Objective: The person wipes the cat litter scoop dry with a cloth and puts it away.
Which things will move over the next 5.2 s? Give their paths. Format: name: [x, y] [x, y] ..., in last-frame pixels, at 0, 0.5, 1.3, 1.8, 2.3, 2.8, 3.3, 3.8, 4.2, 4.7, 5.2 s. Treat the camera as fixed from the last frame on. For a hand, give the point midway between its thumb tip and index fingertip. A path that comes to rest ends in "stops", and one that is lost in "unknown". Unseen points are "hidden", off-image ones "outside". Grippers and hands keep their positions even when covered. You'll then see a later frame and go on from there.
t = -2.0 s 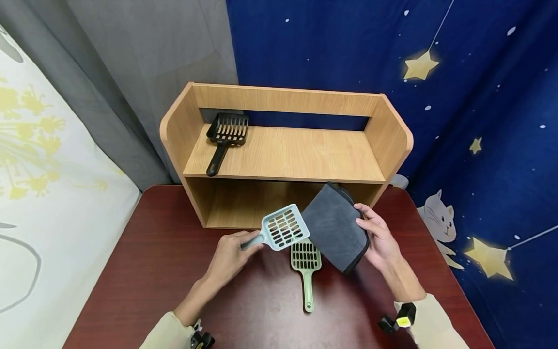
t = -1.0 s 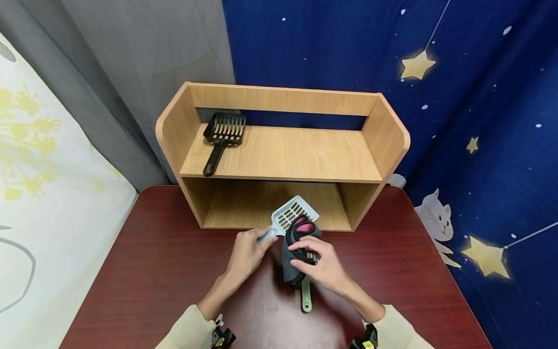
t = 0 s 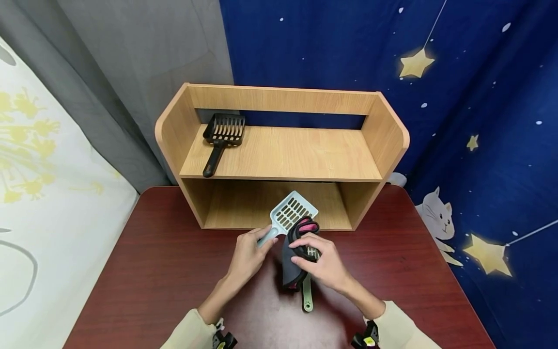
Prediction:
light blue litter scoop: [288, 217] [281, 215] [271, 212] [267, 205] [262, 199] stops
light green litter scoop: [307, 285] [307, 285] [307, 285] [307, 285] [307, 285] [307, 285] [307, 285] [307, 285] [307, 285] [294, 263] [296, 261]
folded dark gray and pink cloth: [299, 252] [327, 225] [346, 233] [355, 242] [354, 246] stops
left hand: [269, 233] [267, 238] [255, 226] [252, 218] [253, 217] [255, 211] [256, 213] [281, 243] [296, 261] [300, 263] [289, 263]
right hand: [287, 252] [323, 220] [346, 224] [355, 233] [355, 239] stops

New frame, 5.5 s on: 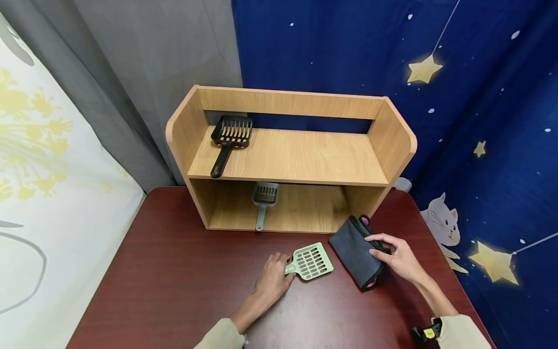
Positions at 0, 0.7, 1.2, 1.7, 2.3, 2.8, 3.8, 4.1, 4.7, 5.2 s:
light green litter scoop: [305, 264] [303, 261] [308, 260] [307, 260] [306, 260] [311, 255] [319, 269] [320, 268] [322, 270] [316, 268]
folded dark gray and pink cloth: [358, 252] [359, 250] [335, 257] [331, 258] [331, 257] [342, 254] [314, 240] [317, 240] [316, 241] [327, 242]
left hand: [286, 268] [284, 267] [296, 264] [296, 263] [300, 263] [293, 260] [297, 268] [297, 268] [300, 270] [294, 268]
right hand: [364, 246] [361, 243] [317, 255] [312, 253] [307, 252] [331, 244] [320, 237] [324, 237] [322, 237] [332, 238]

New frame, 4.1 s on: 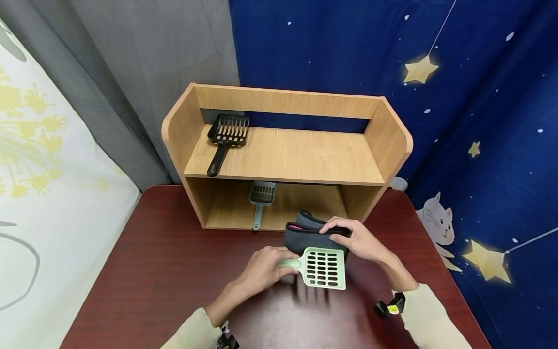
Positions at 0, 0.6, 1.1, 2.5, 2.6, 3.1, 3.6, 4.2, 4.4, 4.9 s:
light green litter scoop: [316, 267] [319, 269] [312, 267] [311, 243] [306, 241] [310, 241] [304, 240] [289, 236] [289, 235] [295, 224]
folded dark gray and pink cloth: [314, 239] [313, 240] [324, 241] [318, 237] [329, 235] [322, 236] [331, 232] [347, 229] [347, 231] [310, 252]
left hand: [293, 267] [297, 269] [290, 267] [287, 250] [284, 249] [287, 249] [282, 248] [269, 247] [270, 246] [280, 239]
right hand: [321, 236] [318, 236] [328, 238] [334, 222] [341, 219] [336, 220] [341, 217] [356, 214] [347, 219] [300, 247]

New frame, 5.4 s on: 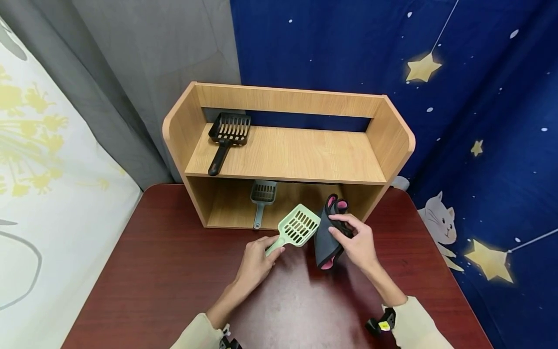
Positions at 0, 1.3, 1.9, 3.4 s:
light green litter scoop: [294, 230] [297, 227] [295, 214] [299, 201]
folded dark gray and pink cloth: [330, 233] [339, 234] [347, 274] [348, 270]
left hand: [277, 242] [279, 240] [280, 228] [296, 215]
right hand: [324, 225] [338, 225] [349, 256] [347, 251]

